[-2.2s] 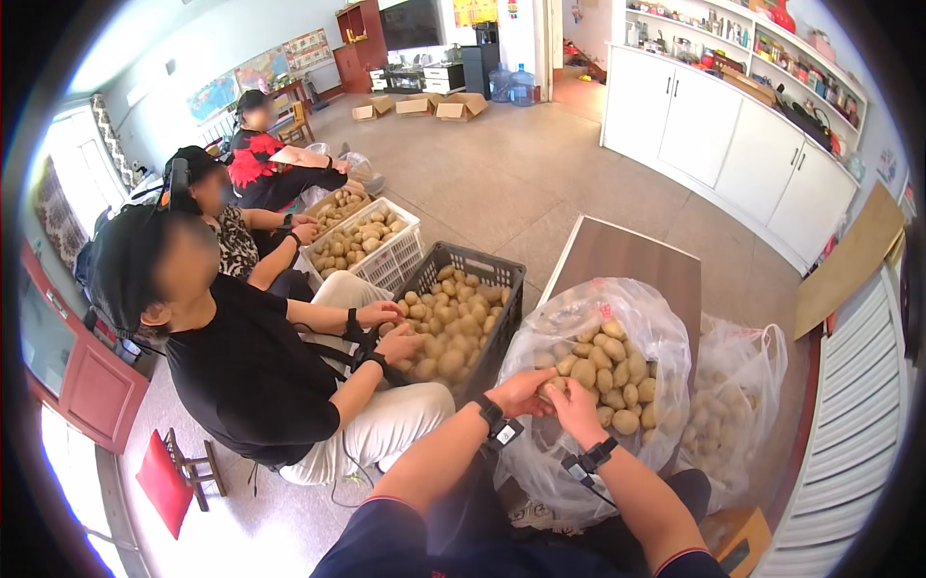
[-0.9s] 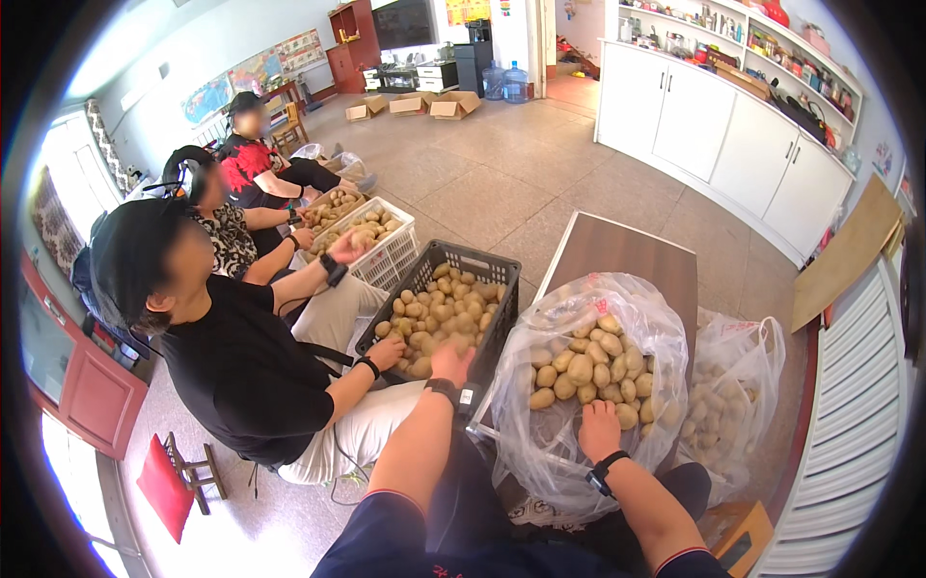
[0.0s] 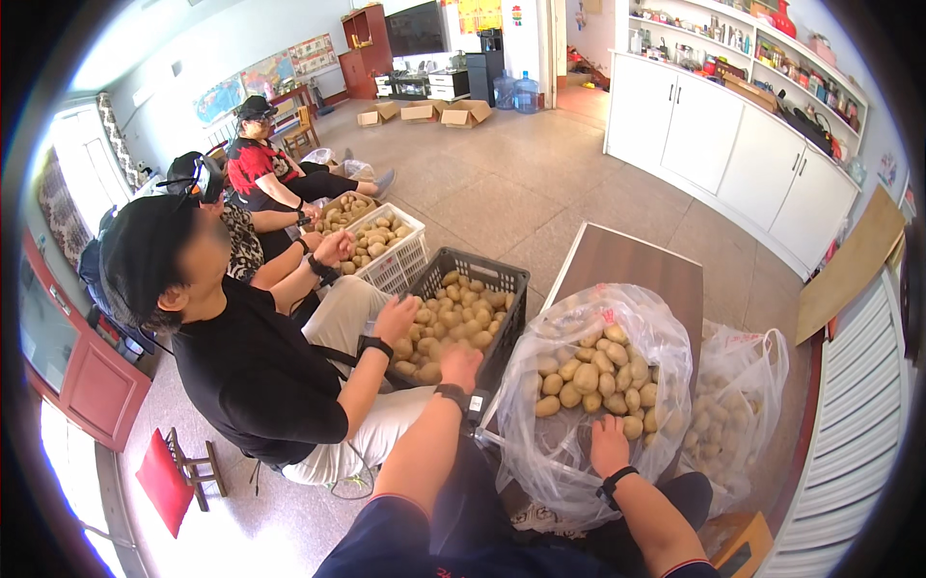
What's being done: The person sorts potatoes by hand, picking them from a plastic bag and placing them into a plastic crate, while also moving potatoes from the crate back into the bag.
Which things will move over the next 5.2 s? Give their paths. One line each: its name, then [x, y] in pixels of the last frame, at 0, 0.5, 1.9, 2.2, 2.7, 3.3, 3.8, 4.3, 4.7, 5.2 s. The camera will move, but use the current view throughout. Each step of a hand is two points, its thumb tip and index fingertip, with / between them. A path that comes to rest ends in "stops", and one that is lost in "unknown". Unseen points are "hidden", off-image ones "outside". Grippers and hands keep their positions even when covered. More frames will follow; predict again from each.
tan potato: hidden hidden [567, 397] [532, 366] [495, 357] [479, 344] [484, 370] hidden hidden hidden
large oval potato: [631, 428] [631, 428] [631, 428] [631, 428] [631, 428] [620, 430] [622, 425] [585, 396] [574, 390] [513, 351]
left hand: [467, 351]/[459, 334] [511, 352]/[507, 346] [567, 379]/[574, 389] [534, 351]/[539, 355] [493, 344]/[495, 343] [480, 345]/[477, 337] [542, 357]/[541, 356] [584, 382]/[586, 385] [575, 373]/[578, 380] [502, 340]/[512, 342]
right hand: [597, 434]/[597, 424] [608, 448]/[605, 434] [582, 400]/[582, 404] [617, 440]/[628, 418] [629, 443]/[637, 418] [628, 444]/[637, 420] [626, 428]/[628, 424] [609, 384]/[589, 401] [608, 390]/[594, 408] [612, 424]/[626, 405]

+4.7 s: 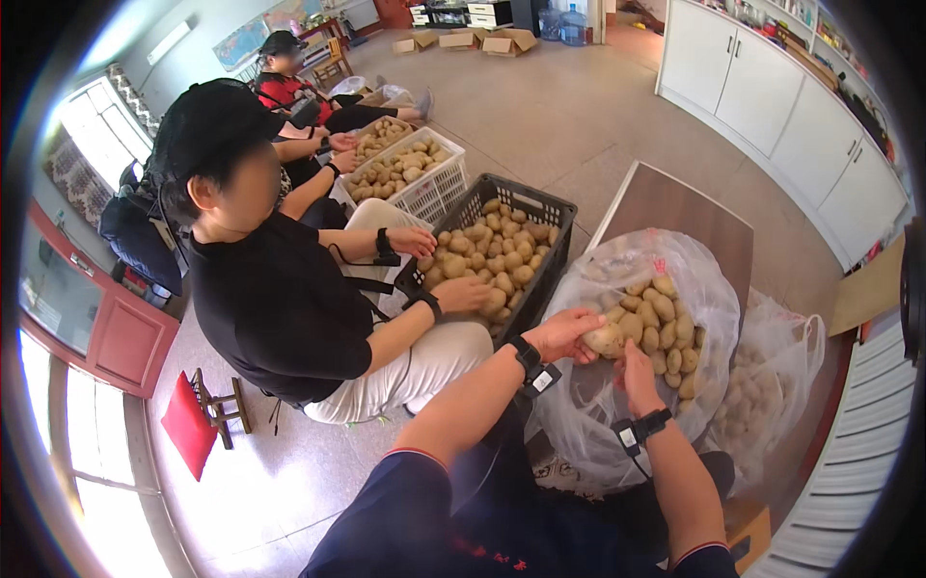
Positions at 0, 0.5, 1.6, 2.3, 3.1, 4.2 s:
large oval potato: [603, 338] [534, 284] [505, 281] [498, 283] [502, 272] hidden
oval tan potato: hidden hidden hidden hidden [650, 387] [623, 365]
left hand: [604, 315]/[605, 322] [520, 268]/[531, 270] [493, 270]/[501, 268] [496, 275]/[499, 269] [518, 284]/[505, 281] [593, 317]/[590, 318]
right hand: [636, 336]/[619, 354] [635, 372]/[651, 352] [639, 383]/[655, 362] [633, 394]/[640, 371] [646, 406]/[652, 379] [621, 372]/[629, 351]

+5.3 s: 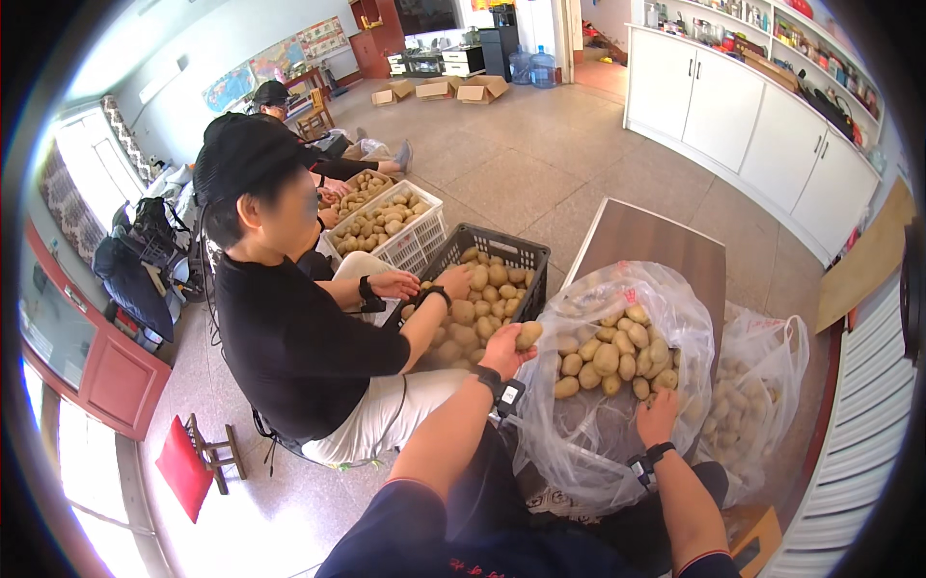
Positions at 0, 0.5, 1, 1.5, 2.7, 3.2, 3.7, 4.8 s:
oval tan potato: [528, 335] [487, 329] [481, 329] [490, 332] hidden hidden hidden hidden
large tan potato: hidden hidden [652, 404] [652, 404] [627, 409] [574, 386] [560, 357] [483, 327]
tan potato: hidden hidden hidden hidden hidden hidden [616, 384] [624, 412]
left hand: [520, 327]/[522, 322] [479, 320]/[482, 317] [474, 324]/[472, 319] [490, 324]/[485, 322] [494, 324]/[495, 318] [574, 351]/[575, 361] [559, 334]/[567, 346] [469, 320]/[474, 316]
right hand: [644, 401]/[658, 385] [651, 400]/[669, 383] [656, 401]/[679, 382] [653, 417]/[673, 399] [624, 411]/[639, 392] [584, 380]/[576, 385] [613, 382]/[620, 373] [622, 420]/[627, 401]

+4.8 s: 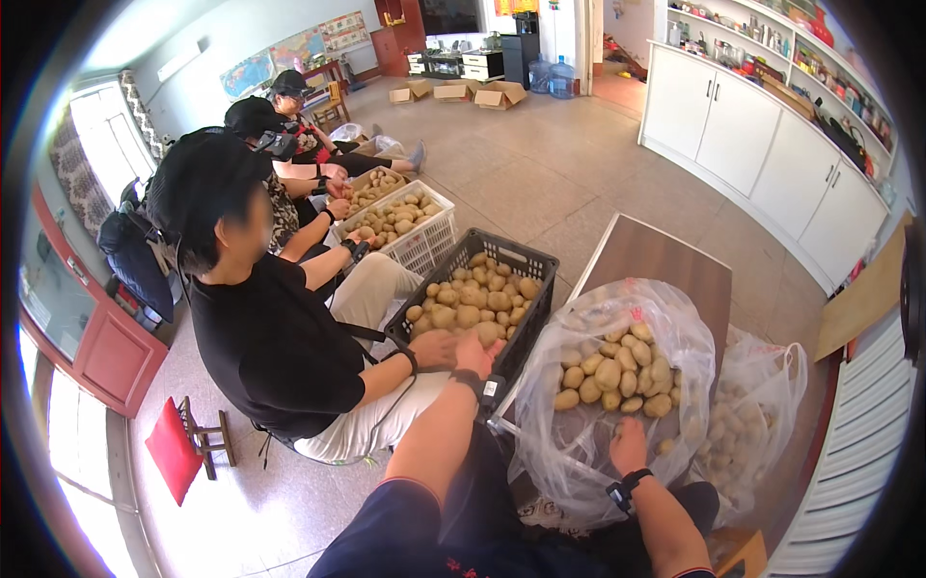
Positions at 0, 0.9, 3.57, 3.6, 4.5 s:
tan potato: [621, 428] [579, 387] hidden hidden hidden
left hand: [472, 325]/[478, 322] [572, 360]/[574, 367] [531, 338]/[529, 333] [534, 338]/[533, 333] [554, 353]/[553, 352]
right hand: [618, 435]/[624, 417] [580, 386]/[580, 392] [601, 425]/[600, 404] [602, 425]/[601, 404] [617, 424]/[623, 405]

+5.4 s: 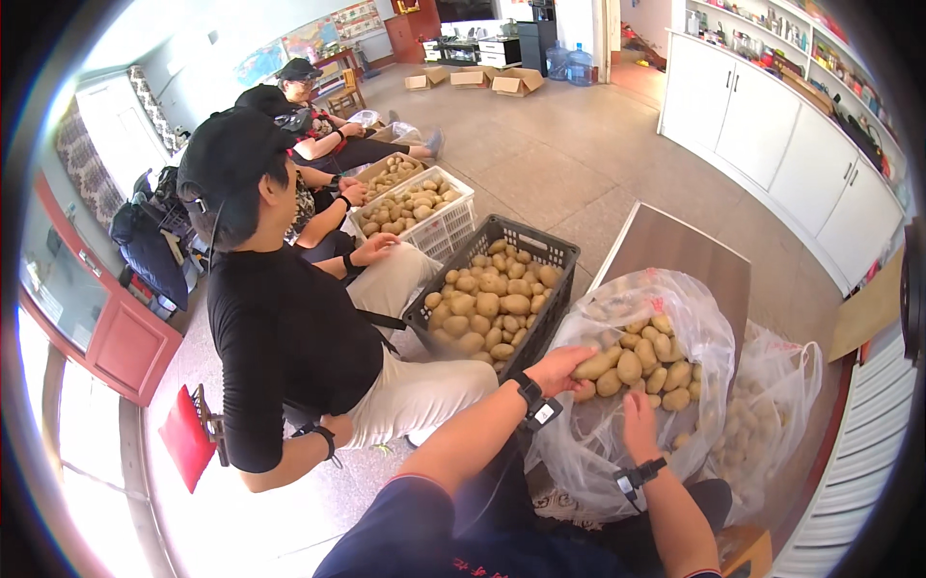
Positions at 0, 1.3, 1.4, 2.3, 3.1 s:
long tan potato: [595, 366] [507, 306] [511, 304] hidden hidden
small tan potato: hidden hidden hidden [654, 419] [602, 379]
left hand: [595, 343]/[598, 356] [502, 307]/[496, 304] [507, 308]/[497, 305] [548, 320]/[544, 316] [596, 352]/[599, 360]
right hand: [629, 395]/[628, 394] [649, 444]/[672, 418] [650, 445]/[674, 419] [647, 426]/[661, 406] [600, 389]/[603, 380]

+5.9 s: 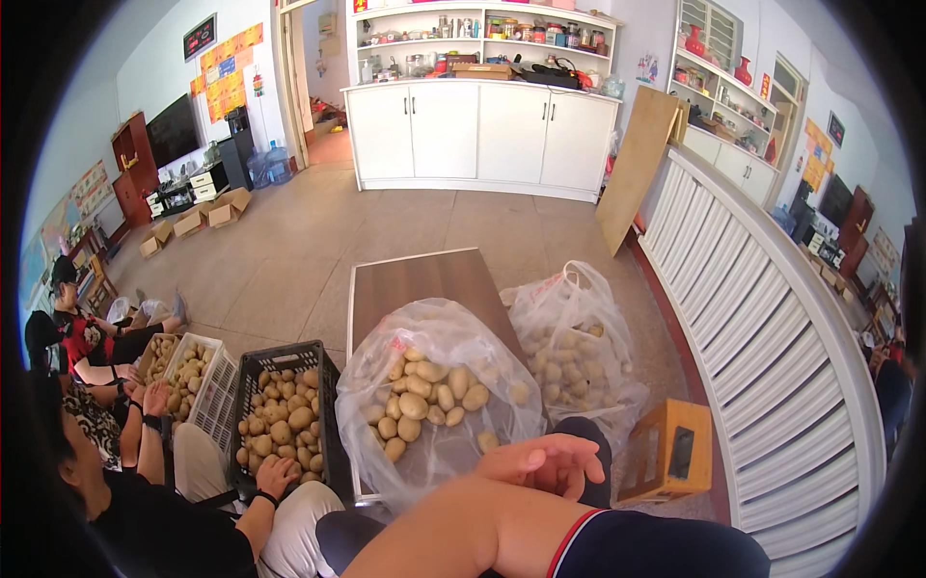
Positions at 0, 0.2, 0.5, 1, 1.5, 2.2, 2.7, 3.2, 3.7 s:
oval tan potato: hidden hidden hidden hidden [410, 397] [430, 415] [391, 429] [343, 424] [319, 433]
left hand: [538, 450]/[593, 443] [542, 436]/[574, 426] [447, 428]/[451, 423] [347, 407]/[351, 405] [341, 405]/[346, 403] [360, 409]/[364, 409] [379, 406]/[393, 413] [324, 411]/[338, 413] [302, 426]/[314, 423]

